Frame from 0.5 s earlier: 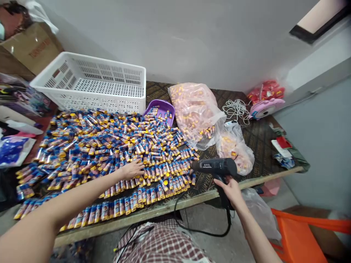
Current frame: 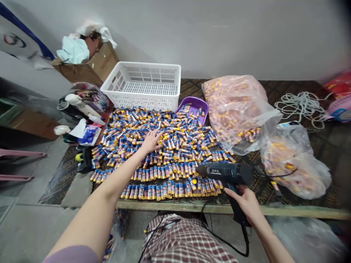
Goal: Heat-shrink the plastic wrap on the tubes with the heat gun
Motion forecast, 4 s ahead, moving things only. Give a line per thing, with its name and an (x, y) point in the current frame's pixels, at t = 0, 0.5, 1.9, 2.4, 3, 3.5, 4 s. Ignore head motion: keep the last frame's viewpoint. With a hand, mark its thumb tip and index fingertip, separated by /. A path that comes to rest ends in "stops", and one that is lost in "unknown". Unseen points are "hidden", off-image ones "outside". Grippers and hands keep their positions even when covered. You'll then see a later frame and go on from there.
black heat gun: (228, 174) (193, 170) outside (331, 178) (309, 175) (266, 171) (243, 161)
left hand: (161, 145)/(163, 134) (139, 163)/(138, 157) (225, 165)/(215, 157) (226, 167)/(223, 160) (201, 147)/(197, 145) (199, 156)/(196, 149) (169, 189)/(166, 183)
right hand: (226, 187)/(227, 182) (194, 186)/(193, 178) (340, 195)/(328, 190) unknown

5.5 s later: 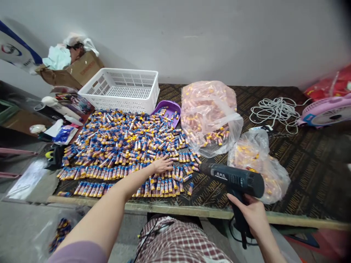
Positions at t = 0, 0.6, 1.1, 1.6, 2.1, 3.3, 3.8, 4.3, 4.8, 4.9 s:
black heat gun: (236, 180) (201, 172) (188, 165) (211, 170) (194, 169) (160, 153) (181, 178) (161, 172) (145, 164) (141, 166)
left hand: (166, 170)/(173, 170) (148, 147)/(151, 139) (149, 168)/(145, 165) (160, 167)/(150, 159) (152, 165)/(147, 158) (128, 178)/(131, 175) (145, 169)/(143, 168) (109, 173)/(110, 170) (68, 243)/(71, 241) (66, 244)/(69, 242)
right hand: (229, 194)/(231, 189) (200, 186)/(201, 182) (187, 179)/(190, 176) (206, 185)/(209, 182) (191, 182)/(193, 178) (155, 168)/(160, 164) (172, 192)/(179, 189) (156, 187)/(160, 183) (142, 179)/(146, 174) (139, 180)/(143, 176)

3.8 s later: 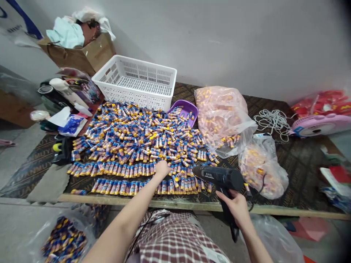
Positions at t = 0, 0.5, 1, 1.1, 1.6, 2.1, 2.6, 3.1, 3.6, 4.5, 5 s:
black heat gun: (221, 178) (200, 171) (184, 163) (180, 165) (150, 166) (154, 171) (207, 192) (202, 182) (194, 170) (185, 170) (173, 176)
left hand: (170, 167)/(166, 166) (139, 171)/(137, 168) (105, 245)/(103, 242) (102, 246)/(101, 244) (76, 218)/(79, 216) (108, 182)/(112, 180) (152, 174)/(159, 169) (151, 143)/(156, 139) (139, 172)/(145, 170) (138, 166)/(139, 168) (132, 157)/(135, 157)
right hand: (217, 190)/(217, 187) (199, 186)/(199, 182) (185, 178)/(184, 173) (181, 179)/(180, 175) (147, 181)/(151, 177) (148, 187)/(153, 183) (195, 203)/(202, 203) (193, 194)/(198, 192) (188, 183)/(190, 180) (181, 184)/(182, 180) (168, 188)/(170, 186)

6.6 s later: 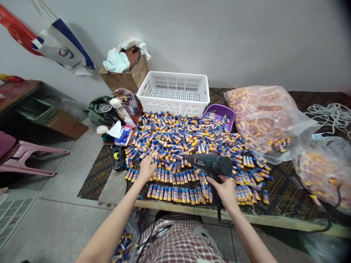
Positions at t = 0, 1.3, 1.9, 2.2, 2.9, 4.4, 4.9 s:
black heat gun: (212, 165) (207, 180) (201, 183) (181, 176) (157, 172) (222, 187) (236, 197)
left hand: (157, 163)/(156, 156) (136, 198)/(138, 193) (138, 198)/(140, 193) (136, 199)/(139, 195) (128, 197)/(131, 193) unknown
right hand: (208, 178)/(209, 174) (205, 196)/(208, 194) (198, 199)/(200, 196) (179, 192)/(181, 188) (157, 188)/(159, 184) (215, 203)/(219, 199) (227, 213)/(232, 212)

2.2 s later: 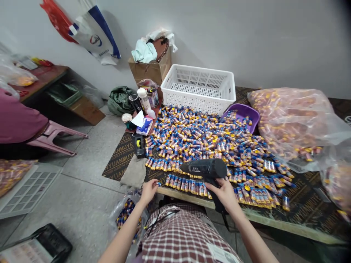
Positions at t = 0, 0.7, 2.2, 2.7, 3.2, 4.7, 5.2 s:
black heat gun: (207, 169) (183, 162) (251, 185) (265, 196) (262, 184) (174, 157) (163, 157)
left hand: (157, 186)/(159, 182) (149, 182)/(151, 179) unknown
right hand: (205, 183)/(206, 180) (184, 176)/(184, 174) (244, 198)/(246, 196) (257, 210)/(258, 210) (256, 199)/(256, 197) (175, 170)/(176, 168) (164, 172)/(165, 168)

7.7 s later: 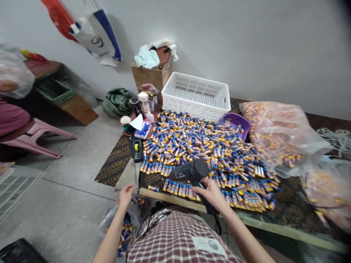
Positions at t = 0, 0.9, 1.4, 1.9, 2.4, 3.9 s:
black heat gun: (191, 172) (257, 188) (210, 173) (189, 182) (251, 197) (246, 203)
right hand: (194, 187)/(194, 186) (261, 204)/(257, 200) (215, 187)/(210, 184) (198, 197)/(195, 193) (258, 219)/(255, 216) (249, 224)/(246, 220)

